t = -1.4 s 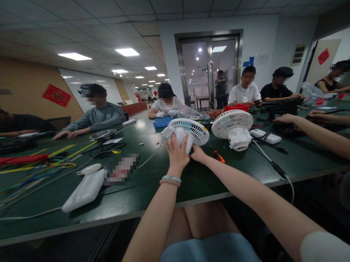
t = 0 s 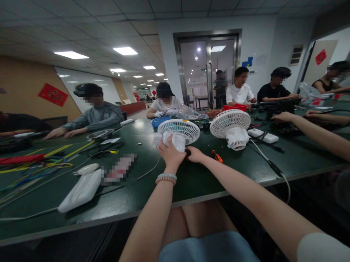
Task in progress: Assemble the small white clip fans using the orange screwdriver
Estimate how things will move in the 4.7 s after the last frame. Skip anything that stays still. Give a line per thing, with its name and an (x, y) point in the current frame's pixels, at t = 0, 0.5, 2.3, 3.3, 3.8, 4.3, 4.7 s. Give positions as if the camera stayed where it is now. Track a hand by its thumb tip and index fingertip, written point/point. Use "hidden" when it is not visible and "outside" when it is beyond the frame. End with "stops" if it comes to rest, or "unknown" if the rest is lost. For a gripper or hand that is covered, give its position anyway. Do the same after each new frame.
white clip fan with teal blades: (178, 135) (174, 135) (169, 135) stops
small white clip fan: (232, 129) (232, 129) (232, 129) (227, 124) (223, 123) stops
left hand: (184, 151)/(170, 136) (180, 150)/(164, 139) (193, 146)/(185, 132) (213, 149)/(214, 144) (229, 145)/(224, 138) (225, 144)/(224, 141) (219, 135)/(221, 136)
right hand: (187, 158)/(183, 151) (189, 157)/(182, 155) (193, 149)/(189, 145) (228, 141)/(236, 127) (227, 131)/(233, 127) (224, 127)/(226, 131) (227, 128)/(226, 130)

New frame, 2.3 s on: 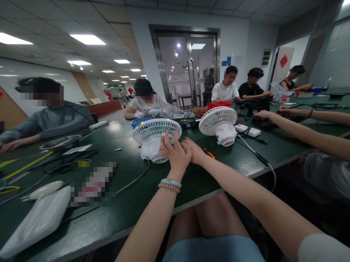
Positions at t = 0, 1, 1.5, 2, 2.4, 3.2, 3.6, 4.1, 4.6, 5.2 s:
small white clip fan: (219, 125) (216, 123) (213, 122) stops
left hand: (185, 147)/(176, 133) (205, 148)/(205, 143) (220, 142)/(214, 136) (215, 142)/(214, 139) (209, 134)/(211, 134) (209, 136)/(210, 132) (210, 134)/(211, 131) (209, 134)/(209, 133) (210, 135)/(212, 133) (211, 134)/(213, 132)
right hand: (185, 150)/(180, 147) (218, 139)/(225, 124) (217, 129)/(222, 125) (215, 125)/(216, 130) (217, 126)/(216, 128) (214, 131)/(212, 132) stops

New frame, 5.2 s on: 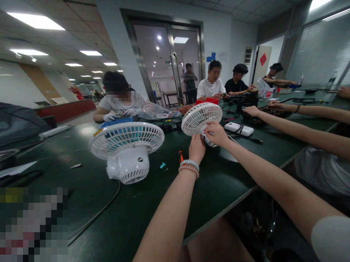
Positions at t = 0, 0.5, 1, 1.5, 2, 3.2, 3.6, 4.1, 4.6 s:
right hand: (207, 133)/(204, 135) (207, 136)/(203, 137) (207, 135)/(203, 136) (206, 135)/(203, 136) (206, 135)/(202, 137) (202, 140)/(197, 133) (205, 141)/(200, 135) stops

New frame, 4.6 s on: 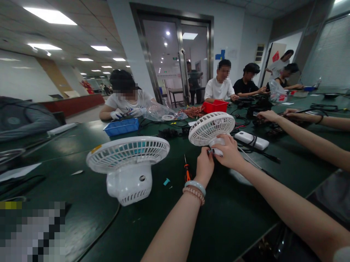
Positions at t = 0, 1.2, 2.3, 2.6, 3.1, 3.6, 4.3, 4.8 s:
left hand: (211, 153)/(212, 151) (212, 153)/(213, 152) (211, 155)/(212, 148) (208, 157)/(210, 148) (214, 166)/(215, 164) (211, 168)/(213, 170) (207, 163)/(211, 161) (202, 161)/(207, 158)

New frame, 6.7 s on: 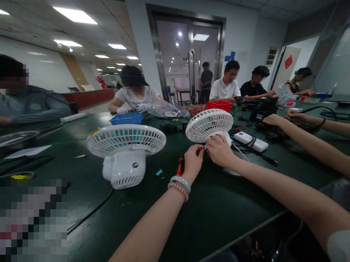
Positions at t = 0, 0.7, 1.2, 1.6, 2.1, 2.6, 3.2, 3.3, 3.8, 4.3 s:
orange and black screwdriver: (179, 167) (179, 167) (179, 167) (179, 167) (181, 164) (182, 160) (179, 156) stops
left hand: (202, 150)/(204, 148) (203, 151)/(206, 150) (201, 156)/(207, 149) (200, 162)/(205, 149) (190, 167)/(192, 155) (182, 163)/(182, 161) (176, 157)/(176, 156) stops

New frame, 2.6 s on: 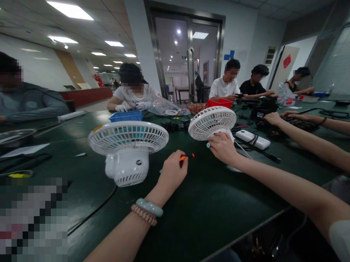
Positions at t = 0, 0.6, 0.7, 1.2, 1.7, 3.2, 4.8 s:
left hand: (186, 160)/(186, 158) (180, 154)/(180, 153) (180, 154)/(180, 153) (181, 155)/(181, 153) (181, 152)/(180, 153) (181, 151)/(180, 155) unknown

